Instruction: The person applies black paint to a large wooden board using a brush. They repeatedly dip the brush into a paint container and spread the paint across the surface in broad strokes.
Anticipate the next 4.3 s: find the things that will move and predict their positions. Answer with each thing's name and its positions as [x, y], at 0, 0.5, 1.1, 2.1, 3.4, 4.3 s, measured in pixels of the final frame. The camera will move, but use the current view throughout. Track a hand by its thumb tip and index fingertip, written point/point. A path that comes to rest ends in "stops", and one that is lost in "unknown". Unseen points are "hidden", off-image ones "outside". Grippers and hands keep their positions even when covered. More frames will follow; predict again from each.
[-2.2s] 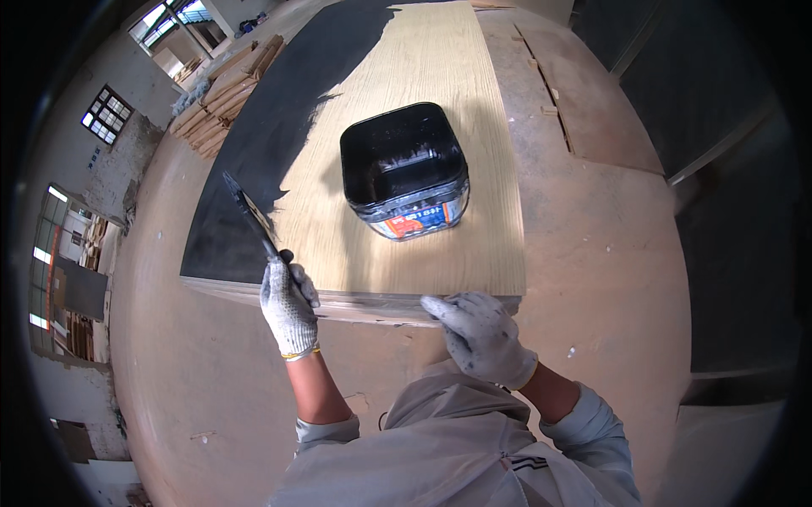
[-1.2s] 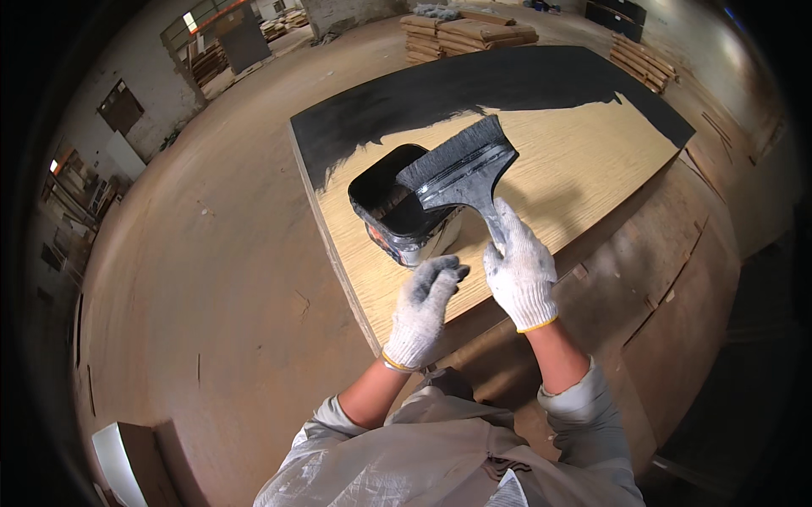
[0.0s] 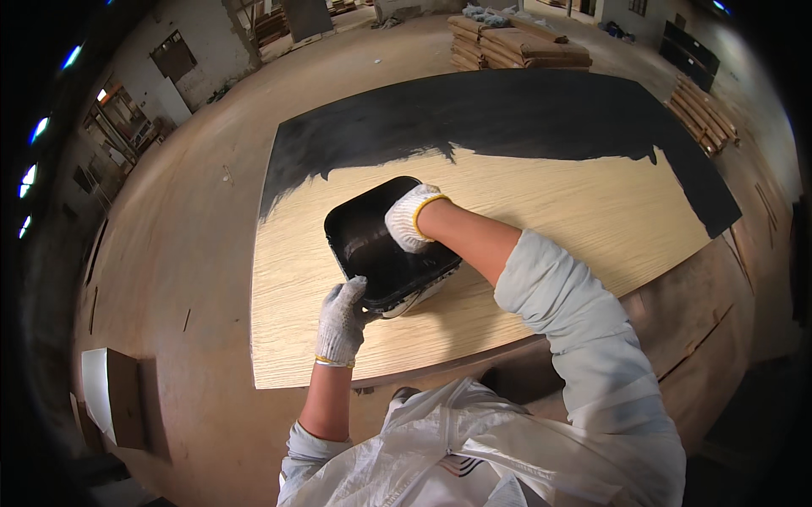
wide black paint brush: [398, 243] [599, 218] [640, 227] [429, 200] [327, 278] [333, 286]
black paint tub with label: [391, 246] [583, 216] [611, 214] [603, 212] stops
left hand: [359, 278]/[368, 278] [554, 227]/[551, 235] [606, 217]/[594, 222] [278, 373]/[265, 367] [269, 376]/[261, 371] [270, 382]/[265, 390]
right hand: [422, 238]/[418, 232] [627, 209]/[610, 196] [659, 224]/[648, 207] [441, 214]/[448, 198] [350, 288]/[345, 271] [361, 277]/[349, 270]

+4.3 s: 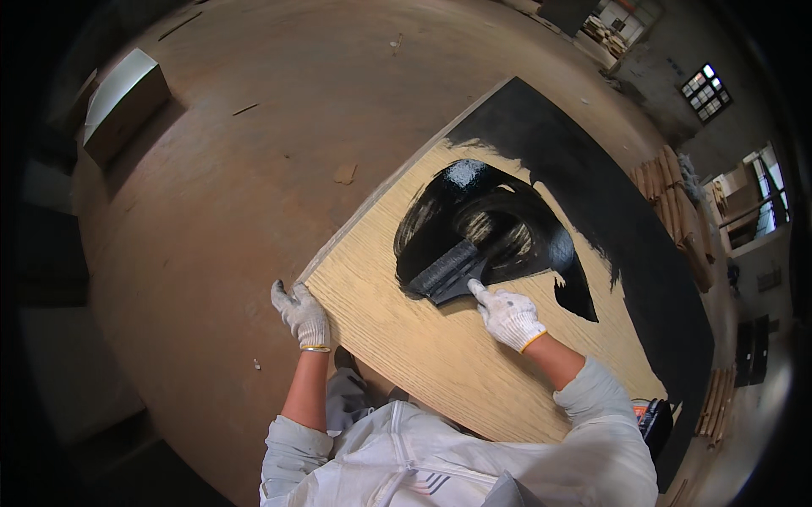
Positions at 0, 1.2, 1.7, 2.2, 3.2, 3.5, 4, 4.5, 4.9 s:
wide black paint brush: [453, 276] [539, 221] [600, 268] [600, 290] [619, 311] [592, 320] [624, 328] [602, 291] [540, 217]
left hand: [295, 284]/[279, 281] [287, 286]/[283, 283] [278, 280]/[278, 278] [274, 277]/[276, 276] [278, 270]/[279, 272] [268, 275]/[269, 275] [280, 271]/[282, 272] [273, 274]/[277, 276] [283, 282]/[281, 282]
right hand: [487, 303]/[480, 280] [553, 244]/[552, 234] [598, 277]/[598, 274] [600, 315]/[601, 305] [622, 329]/[622, 317] [597, 342]/[597, 330] [627, 344]/[626, 336] [610, 310]/[607, 298] [552, 241]/[547, 224]

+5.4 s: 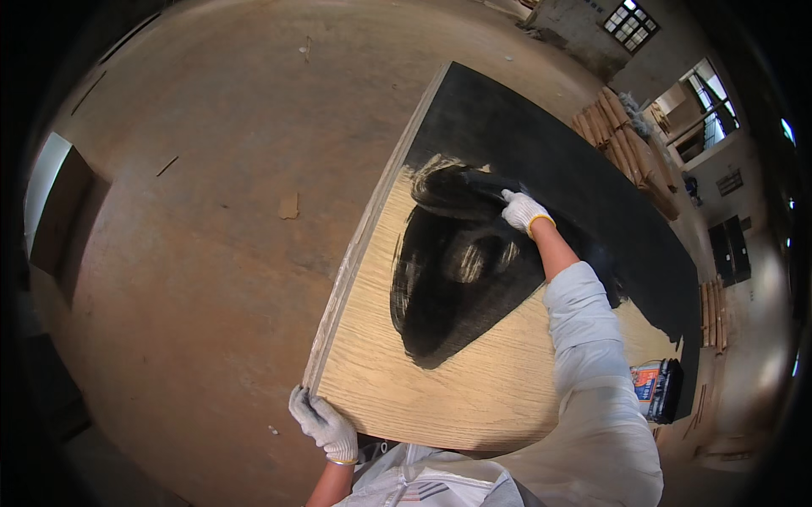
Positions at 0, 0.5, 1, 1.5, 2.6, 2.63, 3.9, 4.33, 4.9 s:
wide black paint brush: [492, 188] [458, 172] [439, 180] [428, 187] [376, 305] [381, 299] [404, 269] [415, 216] [455, 171]
left hand: [314, 399]/[304, 390] [326, 401]/[314, 390] [330, 400]/[319, 390] [333, 392]/[306, 380] [467, 435]/[464, 428] [469, 431]/[466, 423] [471, 422]/[466, 413] stops
right hand: [512, 208]/[503, 192] [481, 188]/[471, 168] [477, 194]/[451, 175] [471, 199]/[443, 180] [417, 319]/[386, 299] [415, 320]/[385, 299] [454, 272]/[416, 259] [458, 225]/[426, 209] [490, 179]/[461, 162]

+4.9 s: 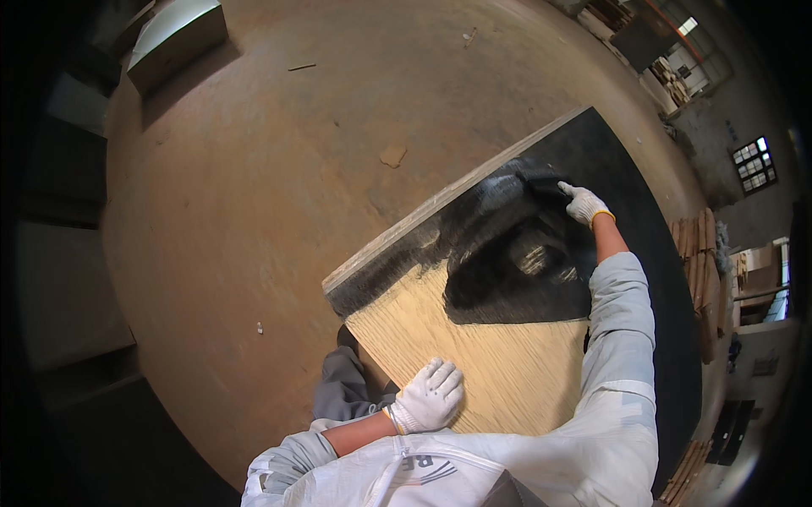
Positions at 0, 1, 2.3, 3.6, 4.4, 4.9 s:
wide black paint brush: [551, 186] [488, 201] [394, 327] [414, 363] [447, 397] [468, 402]
left hand: [453, 403]/[460, 384] [455, 402]/[460, 387] [321, 432]/[318, 430] [299, 452]/[299, 452] [291, 439]/[290, 436] [285, 428]/[283, 425]
right hand: [576, 208]/[559, 183] [527, 228]/[501, 203] [433, 308]/[407, 315] [452, 346]/[428, 348] [483, 384]/[458, 385] [501, 396]/[485, 392]

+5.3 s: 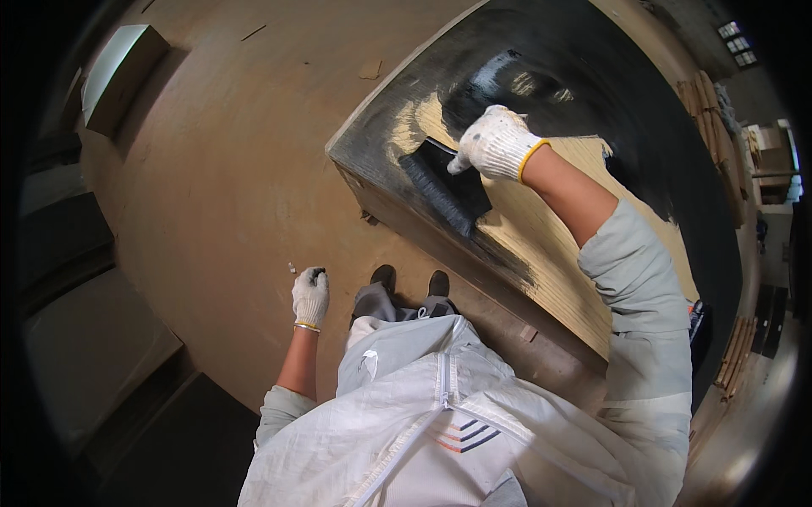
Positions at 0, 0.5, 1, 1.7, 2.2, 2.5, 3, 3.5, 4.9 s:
wide black paint brush: [448, 184] [449, 194] [406, 142] [432, 112] [417, 158] [419, 142] [397, 158] [393, 152] [446, 214]
left hand: [321, 275]/[321, 271] [440, 274]/[440, 222] [366, 163]/[380, 142] [391, 106]/[412, 97] [372, 158]/[390, 144] [377, 139]/[389, 127] [355, 153]/[369, 142] [353, 141]/[371, 133] [401, 234]/[416, 209]
right hand: [462, 173]/[474, 159] [455, 241]/[461, 211] [419, 251]/[424, 218] [589, 311]/[602, 303] [605, 324]/[620, 324] stops

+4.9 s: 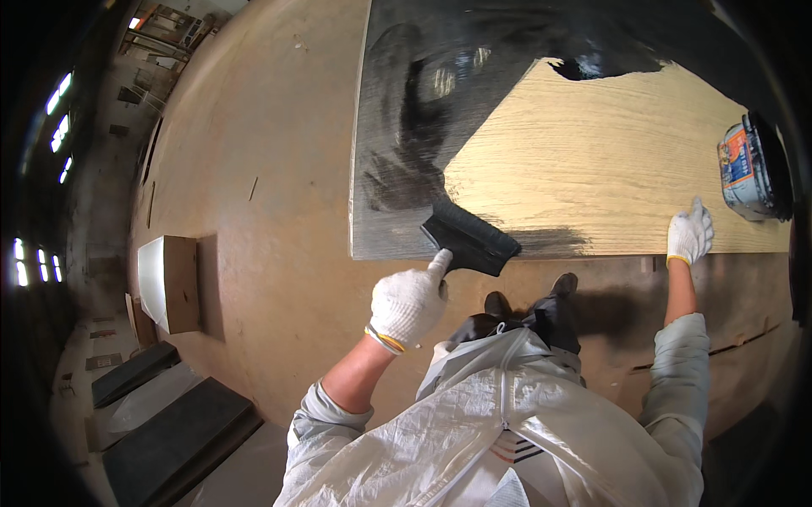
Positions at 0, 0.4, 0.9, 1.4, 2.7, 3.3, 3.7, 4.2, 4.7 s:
wide black paint brush: [466, 241] [468, 208] [490, 215] [421, 232] [474, 181] [496, 175] [492, 219] [434, 133] [420, 93]
left hand: [440, 284]/[441, 255] [447, 247]/[444, 223] [474, 255]/[469, 234] [407, 259]/[404, 246] [451, 210]/[448, 196] [464, 202]/[467, 179] [466, 250]/[467, 222] [408, 150]/[404, 145] [398, 109]/[397, 105]
right hand: [687, 213]/[699, 197] [679, 211]/[693, 192] [664, 209]/[681, 182] [680, 208]/[690, 179] [677, 212]/[689, 183] [677, 213]/[692, 183] [677, 214]/[692, 184] [680, 220]/[692, 188] [686, 228]/[696, 195]

